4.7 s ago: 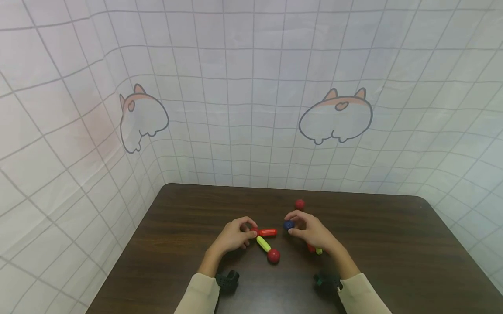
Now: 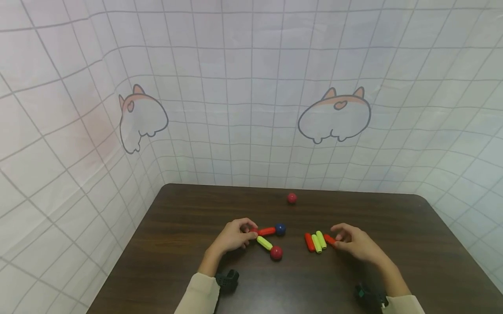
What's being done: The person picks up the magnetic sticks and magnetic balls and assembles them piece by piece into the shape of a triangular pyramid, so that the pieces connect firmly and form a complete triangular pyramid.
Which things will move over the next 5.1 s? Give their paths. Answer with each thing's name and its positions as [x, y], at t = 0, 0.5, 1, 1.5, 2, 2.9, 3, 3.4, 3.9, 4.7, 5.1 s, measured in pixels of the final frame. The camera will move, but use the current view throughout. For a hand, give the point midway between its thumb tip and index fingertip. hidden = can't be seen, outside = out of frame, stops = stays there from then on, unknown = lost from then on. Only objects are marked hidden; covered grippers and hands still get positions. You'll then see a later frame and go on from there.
red magnetic stick: [330, 240] [332, 240] [332, 232] [331, 230] [325, 229] [291, 236] [288, 236] [280, 235] stops
right hand: [328, 235] [328, 236] [328, 228] [325, 225] [320, 225] [289, 229] [285, 229] [277, 229] [277, 230] stops

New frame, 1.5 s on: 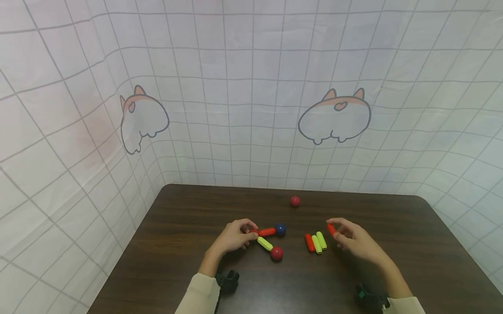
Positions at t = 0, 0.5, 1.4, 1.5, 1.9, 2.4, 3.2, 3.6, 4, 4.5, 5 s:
red magnetic stick: [332, 230] [325, 229] [291, 236] [289, 236] [280, 236] [279, 237] [279, 238] stops
right hand: [326, 225] [320, 225] [289, 230] [286, 230] [278, 229] [277, 231] [279, 232] [278, 234] stops

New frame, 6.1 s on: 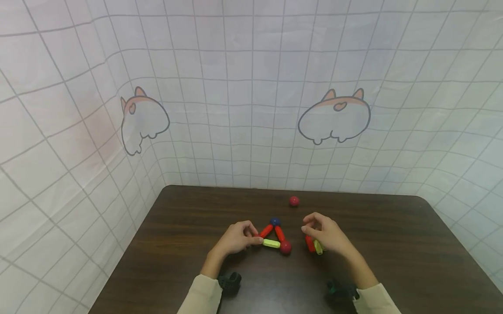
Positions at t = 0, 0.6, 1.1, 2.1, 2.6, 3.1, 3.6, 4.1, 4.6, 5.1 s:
yellow magnetic stick: [322, 240] [322, 240] [326, 238] [323, 229] [312, 223] [295, 228] [287, 234] [285, 234] stops
right hand: [300, 223] [317, 228] [319, 230] [318, 222] [308, 216] [292, 223] [282, 228] [282, 230] [281, 234] [281, 236]

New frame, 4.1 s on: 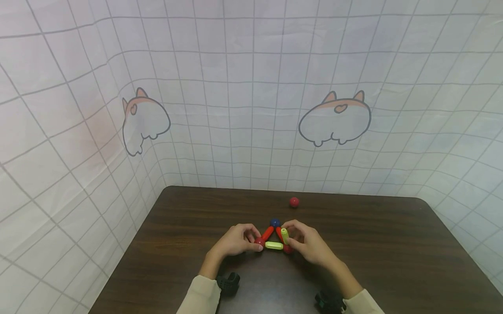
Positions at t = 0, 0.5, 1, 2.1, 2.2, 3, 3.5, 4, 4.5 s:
blue magnetic ball: [275, 223] [275, 223] [278, 224] [286, 234] [286, 233] [288, 235] [289, 236] [287, 237] [283, 237]
red magnetic ball: [259, 242] [259, 242] [259, 241] [260, 231] [259, 231] [261, 226] [263, 224] [262, 221] [263, 218]
red magnetic ball: [288, 249] [288, 249] [287, 251] [273, 259] [273, 259] [267, 253] [267, 255] [261, 251] [255, 243]
yellow magnetic stick: [274, 245] [274, 245] [274, 245] [264, 244] [264, 244] [263, 238] stops
red magnetic stick: [280, 234] [280, 234] hidden [280, 245] [280, 245] [278, 243] [278, 244] [273, 242] [269, 240]
yellow magnetic stick: [285, 235] [283, 237] [283, 237] [273, 243] [272, 243] [268, 238] [269, 239] [264, 234] [259, 230]
right hand: [282, 231] [281, 235] [281, 237] [292, 230] [298, 227] [310, 228] [313, 229] [312, 235] [316, 239]

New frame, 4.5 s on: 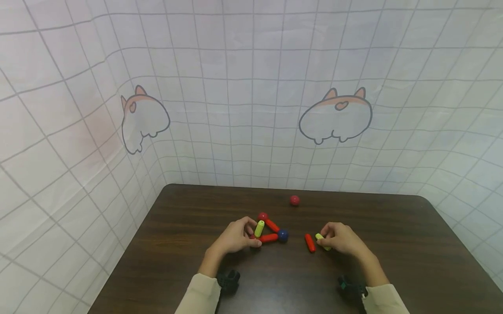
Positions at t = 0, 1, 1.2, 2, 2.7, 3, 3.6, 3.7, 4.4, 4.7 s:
blue magnetic ball: [283, 235] [285, 248] [287, 248] [287, 251] [287, 251] [287, 251] [287, 251] [287, 251] [278, 254] [271, 252]
red magnetic ball: [263, 216] [274, 221] [275, 222] [276, 223] [276, 223] [276, 223] [276, 223] [276, 223] [281, 226] [280, 226]
red magnetic ball: [255, 241] [255, 239] [255, 240] [257, 242] [257, 242] [257, 242] [257, 242] [257, 242] [254, 234] [251, 230]
red magnetic stick: [273, 226] [280, 234] [280, 234] [279, 233] [279, 233] [279, 233] [280, 234] [280, 234] [280, 235] [276, 238]
yellow magnetic stick: [322, 242] [309, 229] [302, 228] [287, 235] [284, 237] [283, 237] [282, 237] [281, 237] [275, 239] [270, 237]
right hand: [316, 237] [305, 225] [299, 225] [284, 232] [282, 236] [281, 237] [281, 237] [281, 237] [278, 243] [279, 242]

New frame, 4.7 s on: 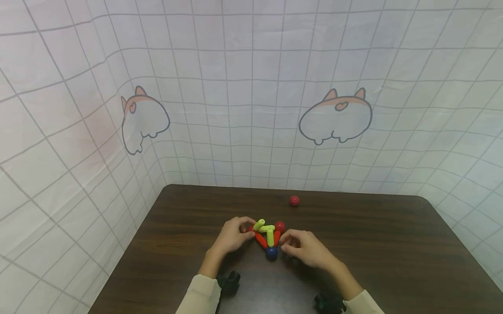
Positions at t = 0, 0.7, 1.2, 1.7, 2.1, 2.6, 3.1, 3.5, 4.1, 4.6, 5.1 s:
blue magnetic ball: [271, 253] [262, 254] [258, 244] [257, 242] [256, 239] [255, 238] [254, 239] [255, 240] stops
red magnetic ball: [281, 227] [279, 231] [284, 232] [284, 232] [284, 235] [284, 237] [285, 244] [286, 246] stops
red magnetic ball: [251, 230] [250, 227] [259, 217] [259, 216] [261, 216] [265, 217] [269, 220] [271, 222] stops
yellow magnetic stick: [266, 229] [268, 228] [273, 225] [273, 225] [274, 226] [275, 228] [277, 232] stops
red magnetic stick: [261, 241] [256, 239] [259, 228] [258, 228] [259, 226] hidden hidden hidden hidden hidden hidden
yellow magnetic stick: [259, 225] [257, 222] [263, 215] [263, 215] [265, 215] [268, 216] [272, 218] [273, 219] stops
yellow magnetic stick: [270, 238] [264, 238] [262, 230] [263, 230] [262, 229] [262, 230] [263, 231] [264, 233] stops
red magnetic stick: [311, 245] [311, 245] [311, 245] [310, 242] [309, 240] [308, 232] [304, 226] [299, 225] [290, 231] [285, 235] [285, 235]
left hand: [255, 226] [251, 219] [258, 226] [261, 230] [260, 229] [260, 231] [261, 233] [261, 234] stops
right hand: [279, 242] [299, 228] [303, 227] [304, 235] [305, 238] [305, 230] [301, 225] [296, 225] [287, 229] [283, 234] [283, 234]

